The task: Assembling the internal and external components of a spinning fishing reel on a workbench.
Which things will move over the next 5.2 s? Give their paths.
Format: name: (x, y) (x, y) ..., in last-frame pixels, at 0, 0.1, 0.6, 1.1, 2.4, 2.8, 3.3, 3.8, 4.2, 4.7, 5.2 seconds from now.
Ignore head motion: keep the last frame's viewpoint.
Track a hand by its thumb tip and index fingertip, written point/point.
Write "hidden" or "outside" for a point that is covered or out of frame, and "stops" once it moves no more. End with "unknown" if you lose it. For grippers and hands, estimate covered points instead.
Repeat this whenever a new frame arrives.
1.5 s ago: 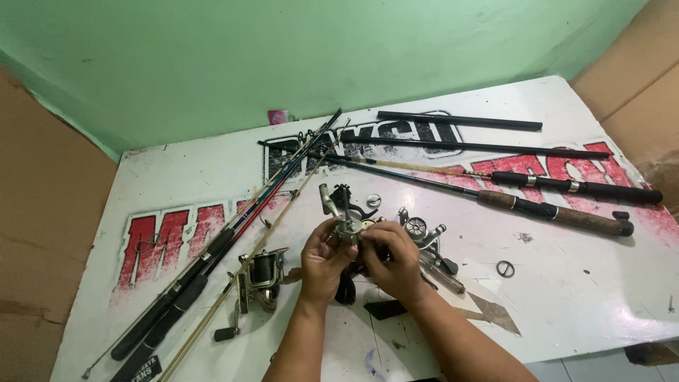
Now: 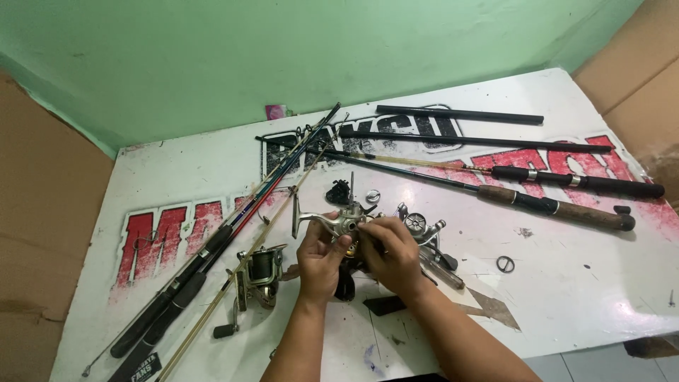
left hand: (350, 238)/(336, 216) (353, 238)/(338, 216) (352, 243)/(337, 216) (352, 247)/(336, 220) (346, 247)/(332, 221) (344, 244)/(333, 222) (342, 245)/(334, 223) (356, 252)/(342, 225) (361, 255)/(345, 223) (348, 248)/(338, 224) (351, 248)/(337, 224)
right hand: (362, 232)/(359, 227) (362, 230)/(360, 226) (358, 242)/(351, 237) (355, 241)/(348, 239) (358, 240)/(352, 239) (357, 244)/(351, 241) (357, 241)/(353, 241) (360, 242)/(355, 239) (362, 238)/(356, 234) (358, 243)/(352, 240) (355, 242)/(352, 240)

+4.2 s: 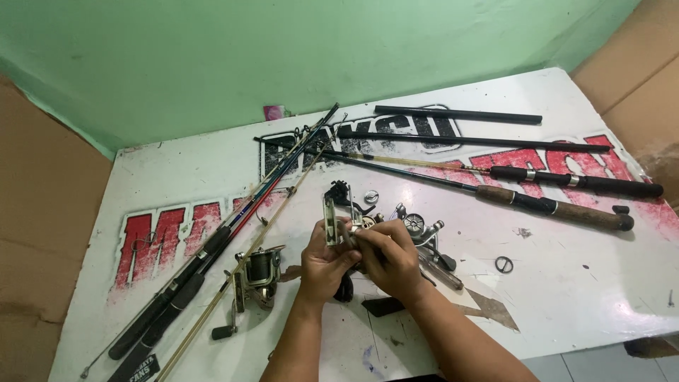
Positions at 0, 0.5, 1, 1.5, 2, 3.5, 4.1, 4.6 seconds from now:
left hand: (361, 254)/(345, 221) (349, 247)/(339, 223) (351, 247)/(337, 223) (343, 243)/(333, 222) (340, 241)/(332, 216) (336, 237)/(330, 218) (350, 240)/(344, 221) (347, 238)/(340, 220)

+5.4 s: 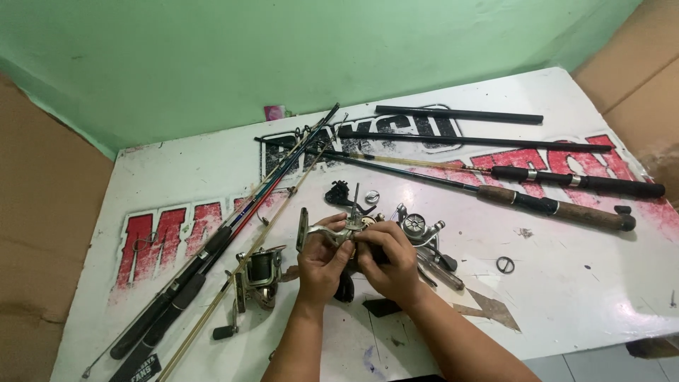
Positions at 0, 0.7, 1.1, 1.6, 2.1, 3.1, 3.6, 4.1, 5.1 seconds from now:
left hand: (352, 242)/(345, 225) (351, 244)/(344, 226) (349, 242)/(342, 224) (355, 249)/(352, 223) (347, 241)/(343, 222) (351, 241)/(343, 228) (353, 246)/(348, 227) (344, 242)/(343, 220) (338, 245)/(343, 220)
right hand: (360, 242)/(356, 235) (363, 241)/(358, 234) (364, 242)/(358, 234) (368, 232)/(362, 226) (365, 235)/(359, 230) (367, 229)/(366, 221) (378, 226)/(374, 222) (373, 228)/(370, 223) (369, 231)/(363, 229)

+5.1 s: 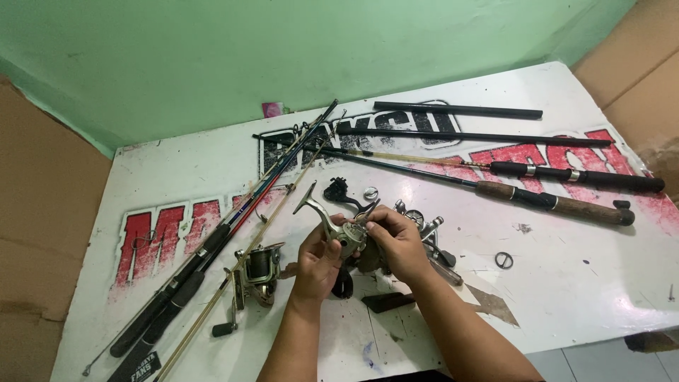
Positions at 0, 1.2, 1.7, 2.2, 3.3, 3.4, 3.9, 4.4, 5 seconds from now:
silver spinning reel body: (349, 235) (344, 229) (339, 226) (338, 230) (336, 231) (337, 230) stops
left hand: (336, 240)/(340, 216) (346, 242)/(336, 219) (343, 241)/(329, 216) (348, 248)/(334, 221) (349, 243)/(340, 220) (349, 245)/(339, 221) (352, 246)/(345, 224) (359, 249)/(353, 226) (348, 245)/(345, 228)
right hand: (366, 227)/(361, 225) (362, 228)/(360, 223) (353, 244)/(349, 239) (354, 238)/(349, 236) (350, 242)/(344, 240) (353, 238)/(348, 236) stops

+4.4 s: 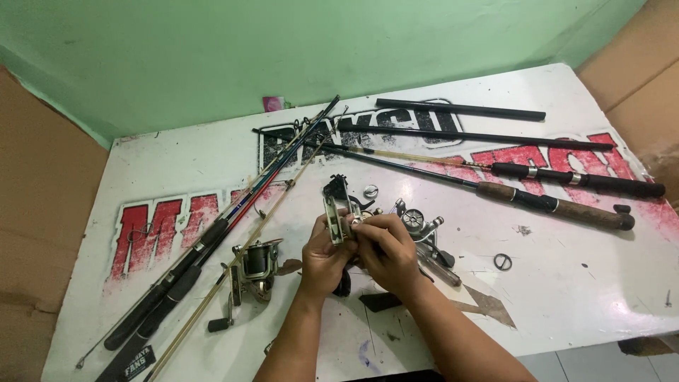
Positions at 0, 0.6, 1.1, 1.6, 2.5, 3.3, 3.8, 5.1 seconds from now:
left hand: (361, 244)/(355, 220) (350, 240)/(347, 223) (354, 240)/(347, 218) (340, 236)/(326, 210) (340, 238)/(330, 213) (337, 241)/(332, 216) (335, 240)/(332, 215) (345, 241)/(340, 217)

